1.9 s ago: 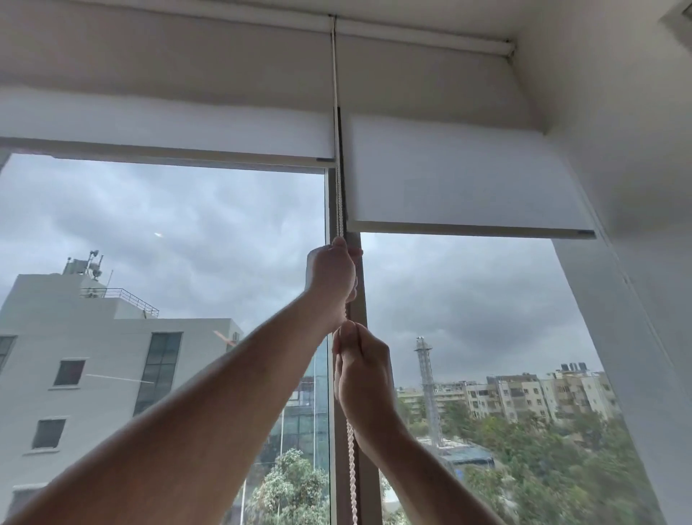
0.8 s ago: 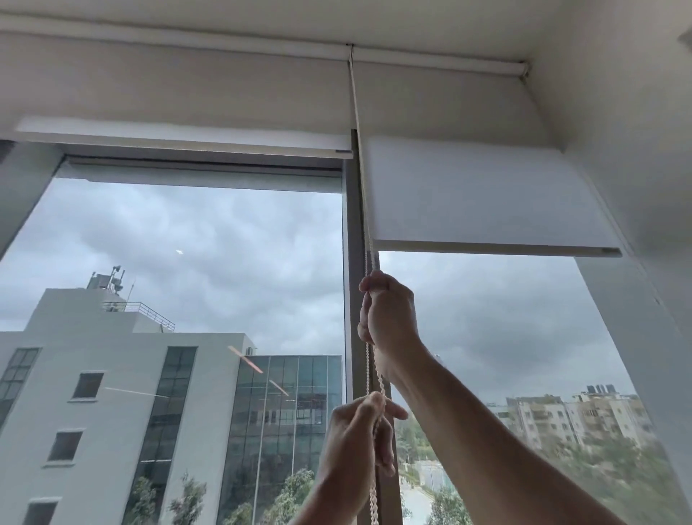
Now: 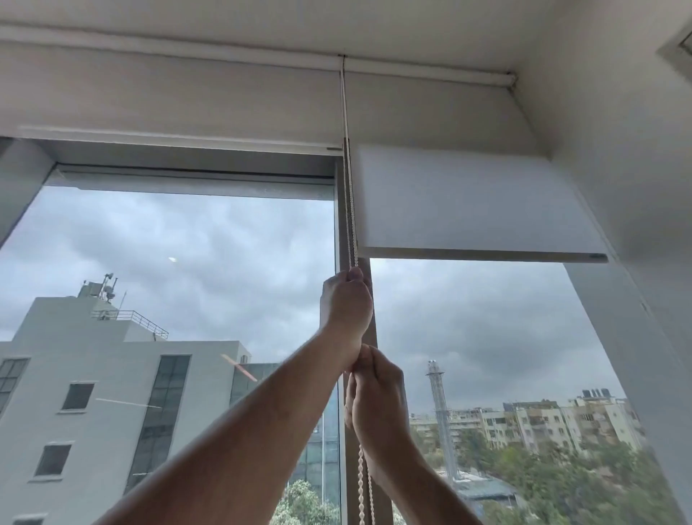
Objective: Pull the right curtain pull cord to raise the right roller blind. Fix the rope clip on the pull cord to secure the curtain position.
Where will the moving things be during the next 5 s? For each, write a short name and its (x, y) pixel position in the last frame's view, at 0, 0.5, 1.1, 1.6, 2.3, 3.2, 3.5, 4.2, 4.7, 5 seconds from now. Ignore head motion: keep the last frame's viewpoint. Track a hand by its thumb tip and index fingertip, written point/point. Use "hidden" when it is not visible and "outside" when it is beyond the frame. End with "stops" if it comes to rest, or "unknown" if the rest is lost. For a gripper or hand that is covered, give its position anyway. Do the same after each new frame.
white beaded pull cord: (358, 325) (359, 296) (354, 347) (354, 497) outside outside outside outside outside outside
wide white roller blind: (173, 100) (157, 86) (178, 116) hidden hidden hidden hidden hidden hidden hidden
left hand: (353, 271)/(370, 287) (354, 310)/(376, 332) (361, 417)/(381, 438) outside outside outside outside outside outside outside
right hand: (356, 354)/(349, 385) (389, 311)/(346, 328) (348, 369)/(334, 367) outside/(356, 503) outside outside outside outside outside outside

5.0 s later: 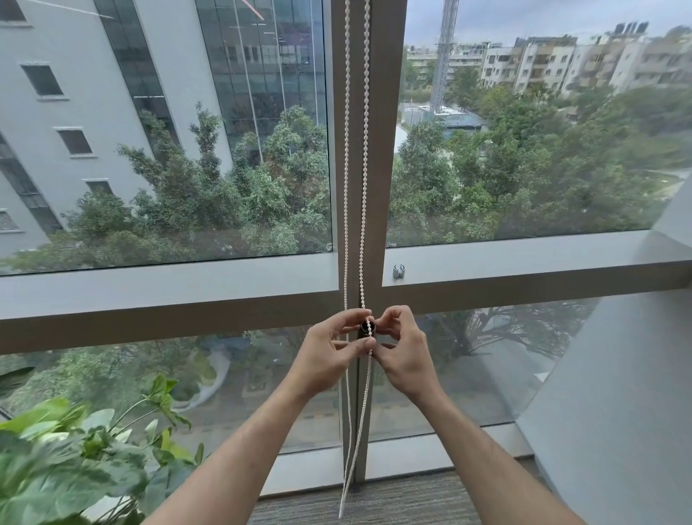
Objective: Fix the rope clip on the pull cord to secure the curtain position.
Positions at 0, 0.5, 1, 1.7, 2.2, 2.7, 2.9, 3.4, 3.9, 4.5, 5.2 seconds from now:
white beaded pull cord: (362, 276) (360, 270) (366, 262) (365, 262) (363, 270) (361, 279) (361, 273) (360, 272) (365, 276) (371, 281) (362, 304)
black cylindrical cord weight: (367, 329) (367, 329) (371, 330) (370, 335) (370, 331) (367, 330) (368, 330) (364, 346) (366, 350) (372, 351) (373, 395)
small silver rope clip: (399, 272) (399, 272) (399, 272) (398, 274) (388, 297) (379, 318) (375, 318) (368, 324) (368, 329) (373, 343) (367, 394)
left hand: (373, 339)/(370, 311) (371, 341)/(369, 318) (380, 346)/(375, 322) (379, 352)/(375, 327) (378, 346)/(372, 320) (379, 340)/(376, 317) (379, 341)/(379, 317) (377, 339)/(378, 320) (378, 342)/(380, 322) (379, 360)/(379, 335) (364, 367)/(357, 360)
right hand: (359, 336)/(381, 322) (365, 343)/(372, 323) (401, 282)/(411, 277) (390, 277)/(402, 274) (378, 304)/(382, 295) (379, 328)/(376, 311) (384, 320)/(369, 303) (376, 322)/(358, 306) (377, 332)/(357, 310) (369, 336)/(363, 332) (358, 398)/(368, 376)

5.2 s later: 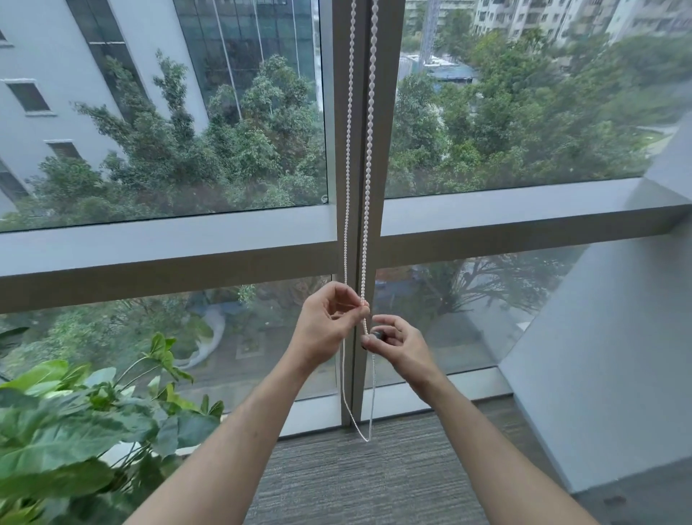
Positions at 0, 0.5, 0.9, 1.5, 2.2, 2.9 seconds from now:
white beaded pull cord: (364, 249) (357, 279) (359, 304) (366, 349) (373, 381) (373, 385)
black cylindrical cord weight: (377, 337) (376, 380) (380, 399) (387, 427) (380, 447) (361, 457)
small silver rope clip: (370, 338) (366, 381) (370, 400) (378, 428) (372, 447) (363, 449)
left hand: (367, 310)/(361, 303) (355, 337)/(353, 329) (358, 360)/(355, 355) (369, 377)/(367, 372) (373, 403)/(371, 399) (372, 413)/(370, 409)
right hand: (362, 340)/(370, 322) (354, 385)/(365, 367) (358, 402)/(372, 390) (369, 428)/(382, 419) (364, 445)/(375, 439) (360, 449)/(362, 452)

